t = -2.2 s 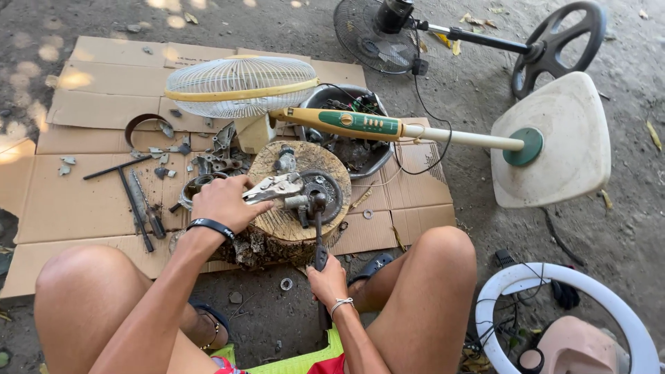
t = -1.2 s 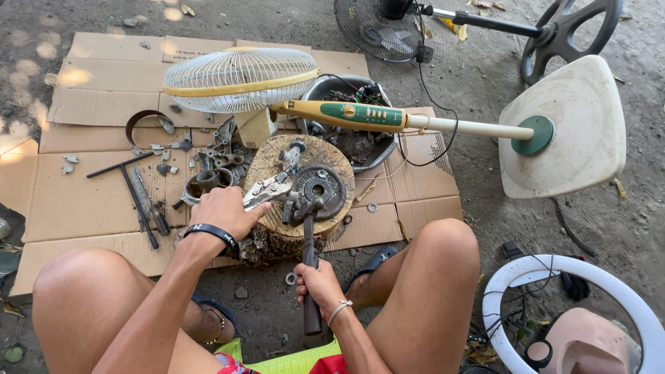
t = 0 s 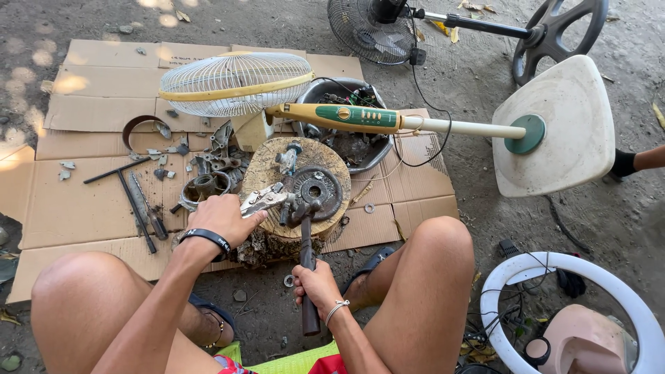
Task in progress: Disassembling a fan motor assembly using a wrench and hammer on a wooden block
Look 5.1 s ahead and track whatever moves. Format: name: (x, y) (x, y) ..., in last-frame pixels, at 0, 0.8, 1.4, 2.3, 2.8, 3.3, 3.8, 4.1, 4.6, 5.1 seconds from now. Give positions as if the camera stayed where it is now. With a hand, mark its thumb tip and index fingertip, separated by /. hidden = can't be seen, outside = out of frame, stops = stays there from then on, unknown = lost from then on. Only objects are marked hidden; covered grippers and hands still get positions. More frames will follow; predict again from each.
silver locking pliers: (266, 198) (244, 192) (250, 186) (245, 176) (259, 178) (256, 186) (260, 183) (265, 185) stops
ball-peen hammer with dark handle: (306, 256) (348, 231) (339, 243) (321, 228) (307, 208) (310, 216) stops
round dark metal weight plate: (315, 191) (315, 191) (296, 190) (283, 186) (287, 183) stops
silver cylindrical motor part with shaft: (287, 207) (287, 207) (276, 188) (276, 179) stops
left hand: (262, 215)/(232, 224) (247, 204)/(227, 211) (250, 200)/(228, 206) (251, 190)/(228, 193) (260, 193)/(242, 196) (255, 199)/(236, 207) (262, 197)/(241, 207) (264, 204)/(254, 210) (267, 197)/(260, 202) (272, 194)/(263, 200)
right hand: (297, 271)/(299, 272) (336, 242)/(336, 245) (330, 261)/(331, 260) (314, 244)/(315, 245) (301, 228)/(303, 231) (303, 233)/(306, 233) stops

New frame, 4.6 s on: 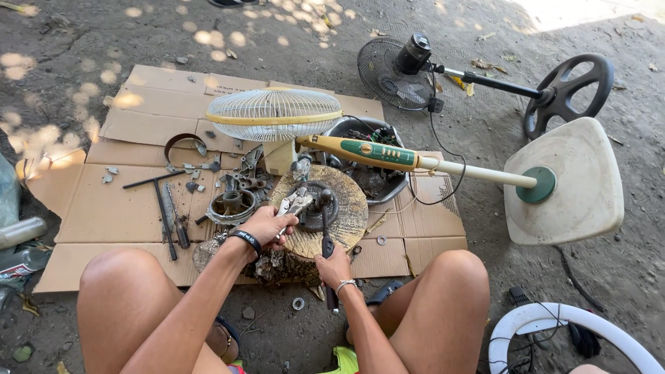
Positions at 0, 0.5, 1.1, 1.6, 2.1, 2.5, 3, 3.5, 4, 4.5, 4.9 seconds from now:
silver locking pliers: (294, 205) (297, 203) (300, 206) (298, 209) (292, 198) (294, 210) (283, 219) (286, 223) (297, 216) (301, 209) (304, 214)
ball-peen hammer with dark handle: (327, 243) (329, 242) (330, 240) (343, 225) (340, 249) (344, 250) (343, 251) (342, 245) (344, 248) (341, 237) (341, 237)
left hand: (296, 217)/(289, 222) (300, 215)/(291, 220) (304, 222)/(296, 225) (307, 228)/(304, 233) (298, 221)/(295, 229) (294, 226)/(289, 233) (283, 234)/(275, 240) (285, 226)/(282, 239) (288, 222)/(294, 229) (297, 220)/(304, 221) (307, 231)/(307, 221)
right hand: (319, 258)/(322, 258) (320, 257)/(323, 255) (323, 257)/(324, 256) (337, 246)/(338, 237) (330, 267)/(332, 271) (334, 265)/(335, 267) (330, 263)/(331, 264) (331, 256)/(338, 258) (329, 266)/(343, 262) (306, 241)/(312, 240) (312, 253)/(308, 241)

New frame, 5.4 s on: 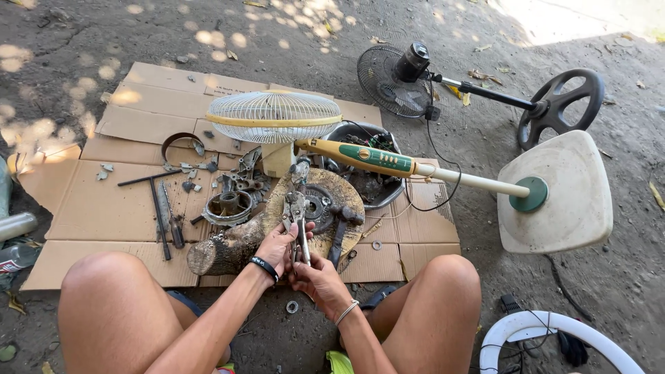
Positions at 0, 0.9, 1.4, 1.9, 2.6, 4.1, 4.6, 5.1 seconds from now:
silver locking pliers: (295, 216) (295, 228) (294, 229) (292, 228) (291, 228) (295, 231) (295, 232) (288, 231)
left hand: (296, 224)/(303, 223) (295, 225)/(311, 230) (293, 229)/(309, 233) (292, 228)/(308, 232) (297, 235)/(304, 251) (291, 246)/(311, 262) (286, 246)/(308, 258) (308, 250)/(301, 258)
right hand: (295, 264)/(291, 256) (311, 257)/(295, 253) (305, 263)/(293, 260) (302, 258)/(294, 264) (315, 252)/(304, 271) (305, 251)/(309, 275) (304, 254)/(309, 279) (318, 241)/(311, 266)

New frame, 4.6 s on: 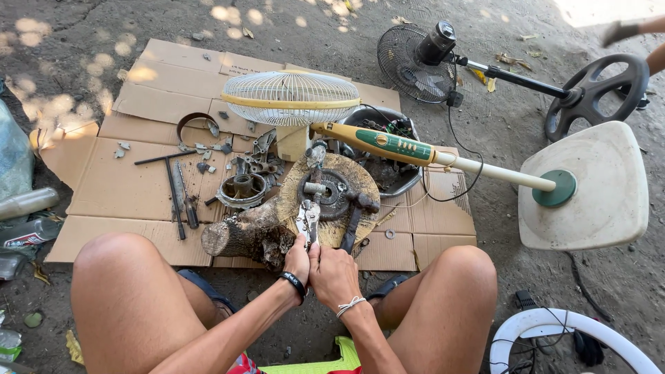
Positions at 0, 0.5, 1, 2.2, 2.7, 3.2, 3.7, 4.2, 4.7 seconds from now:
silver locking pliers: (308, 221) (300, 220) (283, 214) (271, 222) (268, 226) (268, 227) (270, 222) (281, 222) (279, 219)
ball-peen hammer with dark handle: (350, 232) (350, 232) (351, 230) (351, 251) (347, 255) (360, 252) (342, 273) (372, 267) (377, 264)
short dark metal chisel bit: hidden hidden hidden (301, 230) (307, 225) (305, 223) (309, 221) (318, 225) (309, 216)
left hand: (297, 235)/(319, 248) (320, 240)/(313, 248) (271, 241)/(266, 244) (258, 240)/(258, 227) (241, 239)/(248, 235) (238, 240)/(246, 222) (239, 234)/(250, 216) (250, 225)/(261, 209) (250, 229)/(258, 213)
right hand: (316, 244)/(320, 270) (332, 233)/(322, 258) (336, 236)/(335, 250) (338, 269)/(342, 270) (338, 268)/(341, 261) (351, 259)/(359, 248) (328, 284)/(339, 269) (348, 271)/(361, 259) (354, 275)/(364, 269)

